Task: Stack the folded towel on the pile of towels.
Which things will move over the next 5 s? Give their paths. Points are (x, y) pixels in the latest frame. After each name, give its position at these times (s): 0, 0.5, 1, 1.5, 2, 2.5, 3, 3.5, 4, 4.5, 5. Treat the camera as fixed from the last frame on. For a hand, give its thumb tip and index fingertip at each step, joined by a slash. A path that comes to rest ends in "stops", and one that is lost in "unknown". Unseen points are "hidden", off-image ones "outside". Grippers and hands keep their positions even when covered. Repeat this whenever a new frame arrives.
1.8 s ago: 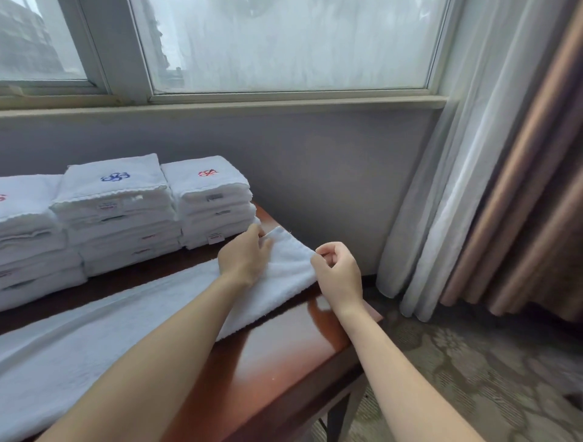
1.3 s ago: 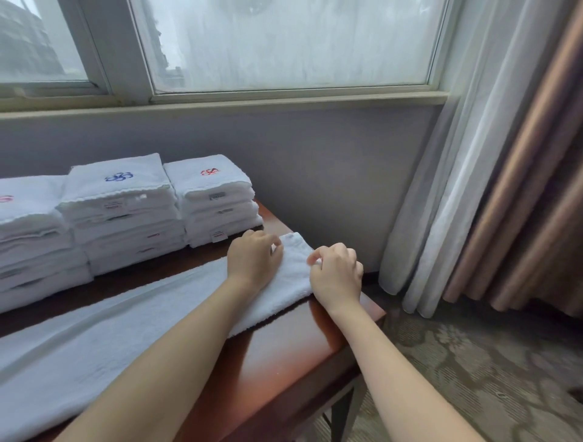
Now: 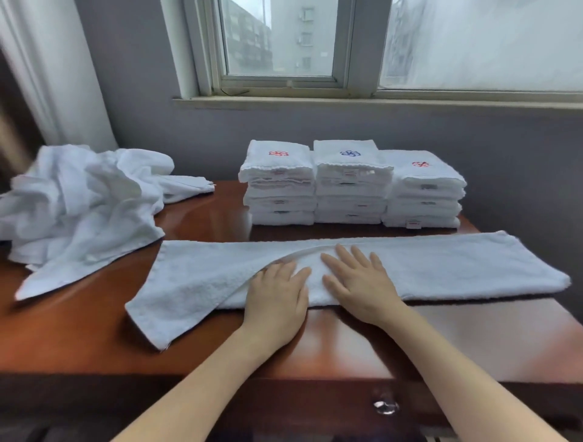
white towel with purple flower: (319, 273) (337, 274) (333, 273) (308, 275) (308, 274) (375, 270) (378, 275) (382, 272) (321, 278) (313, 280) (296, 281)
left hand: (305, 281)/(309, 261) (239, 305)/(234, 288) (226, 273)/(218, 251) (169, 266)/(145, 250) (164, 254)/(144, 246) (282, 192)/(273, 191) (336, 262)/(332, 236) (340, 294)/(318, 241) (263, 302)/(256, 246) (321, 265)/(318, 244) (384, 283)/(383, 257)
right hand: (327, 274)/(323, 250) (286, 277)/(276, 267) (240, 280)/(242, 255) (205, 282)/(215, 255) (204, 282)/(214, 252) (279, 223)/(269, 220) (379, 265)/(379, 229) (344, 264)/(342, 242) (276, 271)/(282, 245) (352, 258)/(348, 239) (412, 266)/(423, 244)

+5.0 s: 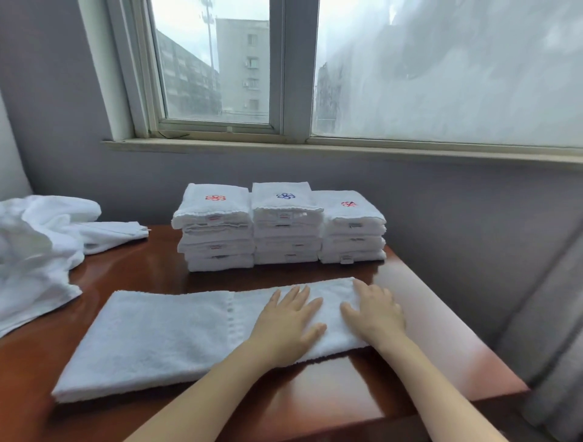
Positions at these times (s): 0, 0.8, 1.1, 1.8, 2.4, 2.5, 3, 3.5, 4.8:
white towel with purple flower: (237, 328) (218, 319) (157, 333) (154, 339) (152, 346) (152, 346) (163, 337) (202, 345) (253, 349)
left hand: (321, 322)/(320, 295) (223, 219)/(254, 228) (124, 233)/(167, 241) (96, 309)/(89, 290) (135, 308)/(149, 290) (132, 306)/(149, 290) (137, 311)/(139, 292) (177, 320)/(170, 306) (195, 365)/(222, 314)
right hand: (346, 302)/(355, 279) (232, 238)/(259, 191) (136, 260)/(161, 206) (171, 296)/(165, 285) (156, 311)/(169, 291) (147, 330)/(165, 292) (180, 315)/(175, 293) (216, 323)/(218, 304) (292, 360)/(288, 305)

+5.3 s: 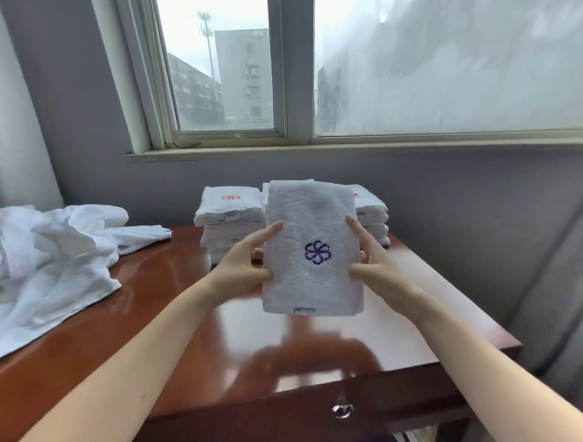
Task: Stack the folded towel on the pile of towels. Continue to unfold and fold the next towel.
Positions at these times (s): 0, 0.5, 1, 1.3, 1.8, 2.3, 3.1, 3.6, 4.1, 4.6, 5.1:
white towel with purple flower: (312, 248) (356, 162) (347, 193) (346, 193) (348, 187) stops
white towel with gray flower: (55, 287) (55, 287) (55, 287) (55, 287) (55, 287) (55, 287) (73, 271) (70, 272) (73, 366) (74, 362) (113, 376)
left hand: (265, 277)/(280, 225) (328, 180)/(334, 143) (332, 199)/(332, 180) (337, 189)/(335, 197) (286, 208)/(285, 197) (100, 269)/(104, 255) (63, 300)/(52, 280) (45, 252)/(62, 255) (111, 324)/(107, 336) (93, 317)/(83, 306) (125, 326)/(110, 325)
right hand: (355, 277)/(344, 217) (392, 174)/(389, 137) (376, 190)/(368, 176) (374, 192)/(369, 193) (308, 200)/(301, 184) (134, 249)/(121, 232) (117, 252)/(112, 250) (95, 269)/(95, 273) (111, 328)/(104, 342) (138, 300)/(139, 313) (162, 306)/(149, 306)

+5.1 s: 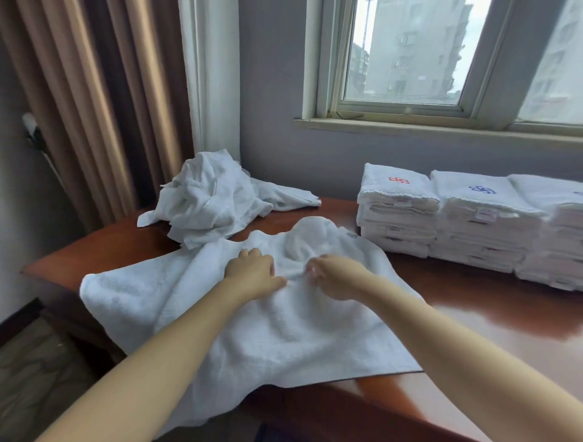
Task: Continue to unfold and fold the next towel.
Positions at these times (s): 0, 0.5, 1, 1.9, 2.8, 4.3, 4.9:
white towel with gray flower: (264, 314) (320, 340) (388, 351) (411, 339) (430, 345) (424, 334) (458, 353)
left hand: (286, 278)/(272, 272) (389, 304)/(381, 277) (472, 287)/(454, 283) (488, 267)/(485, 270) (499, 273)/(491, 259) (535, 323)/(536, 302) (401, 278)/(415, 279)
right hand: (319, 273)/(305, 268) (427, 289)/(425, 289) (542, 319)/(532, 314) (544, 293)/(542, 285) outside outside (456, 297)/(448, 272)

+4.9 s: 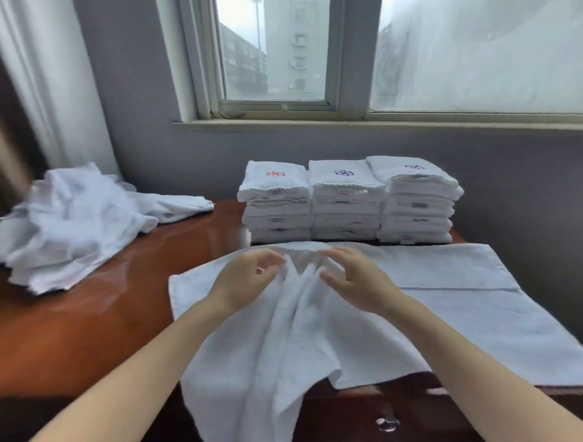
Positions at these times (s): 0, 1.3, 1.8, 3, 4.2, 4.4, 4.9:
white towel with gray flower: (337, 319) (262, 305) (278, 314) (317, 327) (317, 327) (317, 327) (317, 333)
left hand: (277, 266)/(288, 265) (136, 226)/(134, 215) (164, 245)/(171, 245) (219, 288)/(214, 269) (178, 320)/(177, 292) (182, 390)/(188, 334) (150, 425)/(152, 401)
right hand: (323, 272)/(317, 251) (200, 246)/(186, 233) (233, 261)/(222, 237) (245, 284)/(239, 269) (225, 324)/(228, 293) (215, 360)/(208, 328) (238, 412)/(203, 370)

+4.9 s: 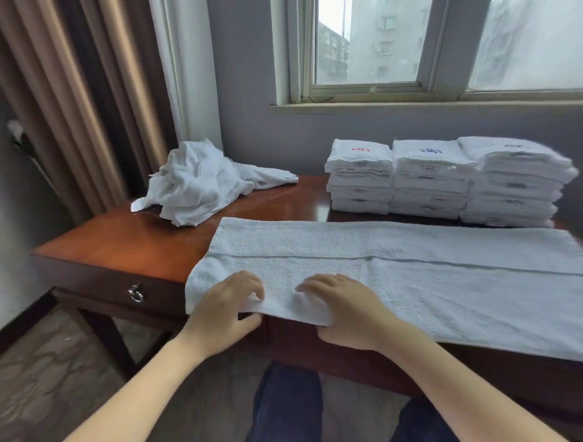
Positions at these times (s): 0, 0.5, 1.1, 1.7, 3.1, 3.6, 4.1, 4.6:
white towel with gray flower: (392, 278) (395, 256) (377, 250) (372, 257) (380, 253) (386, 246) (403, 259) (388, 257)
left hand: (258, 314)/(261, 298) (259, 226)/(263, 225) (289, 227)/(299, 221) (274, 236)/(272, 221) (498, 286)/(515, 258) (511, 224)/(489, 232) (513, 238)/(515, 237) (480, 232)/(498, 227)
right hand: (320, 324)/(296, 287) (339, 221)/(333, 225) (331, 221)/(329, 226) (319, 229)/(314, 229) (536, 278)/(534, 259) (557, 286)/(566, 243) outside (517, 252)/(507, 234)

